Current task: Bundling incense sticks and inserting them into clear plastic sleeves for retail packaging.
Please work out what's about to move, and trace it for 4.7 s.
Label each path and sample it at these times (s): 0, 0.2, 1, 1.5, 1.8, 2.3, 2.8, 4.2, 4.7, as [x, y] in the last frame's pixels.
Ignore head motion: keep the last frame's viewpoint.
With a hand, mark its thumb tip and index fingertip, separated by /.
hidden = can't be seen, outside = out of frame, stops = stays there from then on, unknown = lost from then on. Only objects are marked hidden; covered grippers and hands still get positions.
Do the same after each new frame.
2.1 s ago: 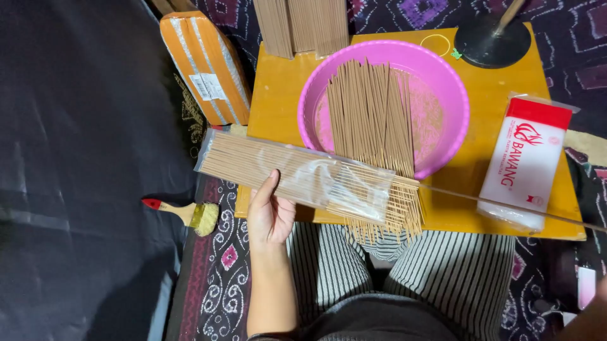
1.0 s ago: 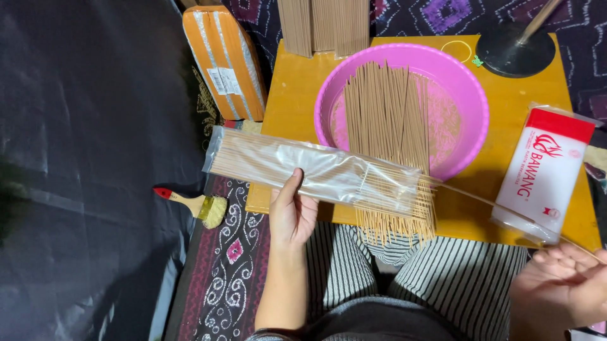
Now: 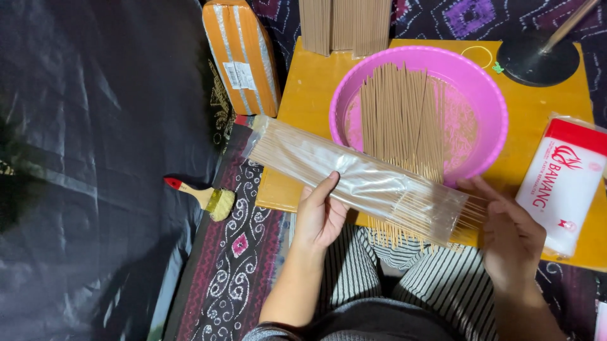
clear plastic sleeve of incense sticks: [355, 180] [353, 180] [352, 171] [351, 166] [341, 159] [333, 151] [324, 159] [323, 165] [323, 165]
left hand: [335, 176]/[338, 163] [334, 176]/[335, 161] [338, 171]/[344, 152] [338, 192]/[271, 160] [265, 193]/[316, 157] [342, 148]/[339, 121] [330, 156]/[328, 132] [332, 162]/[327, 135] [333, 163]/[327, 136]
right hand: [493, 206]/[479, 182] [478, 200]/[463, 180] [440, 193]/[431, 173] [450, 184]/[435, 166] [445, 185]/[428, 167] [473, 177]/[459, 154] [443, 238]/[439, 229] unknown

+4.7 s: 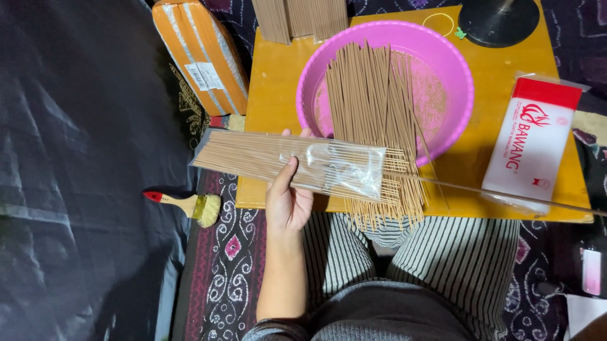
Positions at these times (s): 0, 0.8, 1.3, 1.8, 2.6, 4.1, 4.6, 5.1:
clear plastic sleeve of incense sticks: [288, 163] [309, 166] [322, 173] [319, 172] [336, 172] [310, 163] stops
single incense stick: [425, 144] [425, 144] [425, 144] [425, 144] [425, 144] hidden [524, 200] [477, 189]
left hand: [297, 159]/[289, 132] [319, 168]/[308, 137] [334, 175]/[321, 139] [331, 177]/[314, 138] [330, 167]/[345, 150] [318, 158]/[328, 147] [312, 156]/[327, 147] [310, 160]/[327, 149]

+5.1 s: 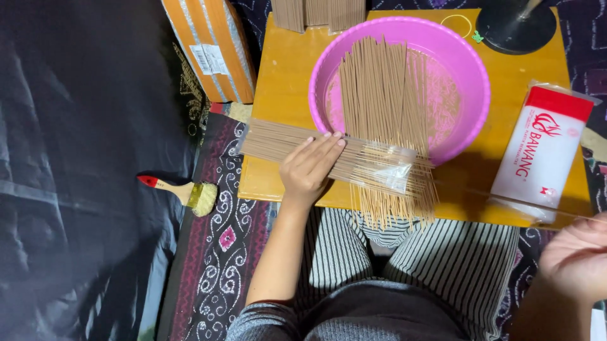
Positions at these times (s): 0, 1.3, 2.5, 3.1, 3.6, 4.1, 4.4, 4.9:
single incense stick: hidden hidden [539, 164] [513, 181] [496, 192] [427, 184] [380, 170] hidden
right hand: outside [458, 194]/[450, 177] outside unknown

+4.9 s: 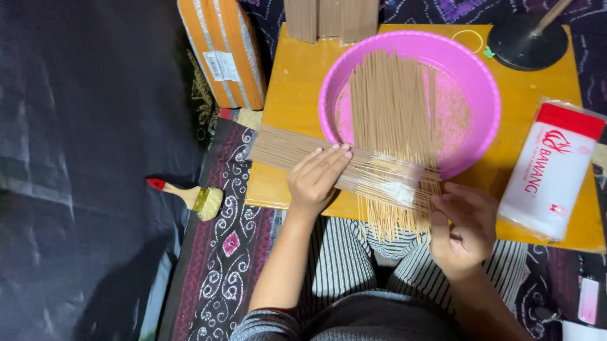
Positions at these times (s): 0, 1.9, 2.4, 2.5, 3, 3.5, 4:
single incense stick: hidden hidden hidden hidden [494, 206] [442, 193] hidden
left hand: [334, 164]/[351, 155] [342, 159]/[356, 153] [346, 161]/[356, 152] [346, 161]/[357, 152] [338, 162]/[353, 152] [333, 166]/[352, 154] [336, 161]/[352, 153]

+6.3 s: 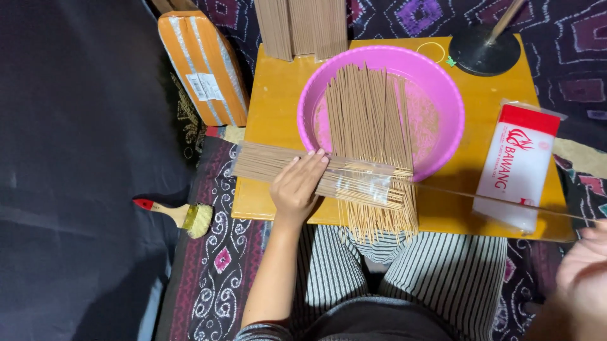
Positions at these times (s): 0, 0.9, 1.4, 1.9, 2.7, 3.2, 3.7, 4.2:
single incense stick: hidden hidden hidden [409, 142] [435, 137] [473, 177] [501, 206] [468, 204]
left hand: [309, 168]/[326, 159] [310, 174]/[327, 164] [315, 171]/[327, 163] [314, 170]/[326, 161] [315, 169]/[329, 161] [307, 177]/[325, 160] [310, 172]/[328, 161] [318, 181]/[328, 162]

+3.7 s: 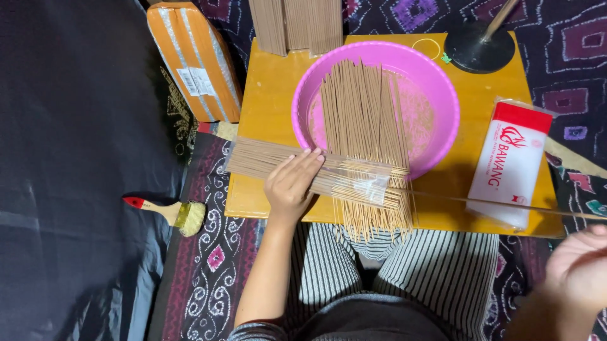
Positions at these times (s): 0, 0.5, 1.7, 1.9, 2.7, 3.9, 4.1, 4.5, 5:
single incense stick: [493, 203] [461, 200] [395, 192] [368, 189] hidden hidden hidden hidden hidden
single incense stick: hidden hidden hidden hidden [402, 137] [483, 194] [495, 203] [453, 199] [432, 194]
right hand: outside [586, 219]/[582, 214] [505, 213]/[531, 225] [453, 209]/[454, 211] [415, 199]/[415, 185] unknown

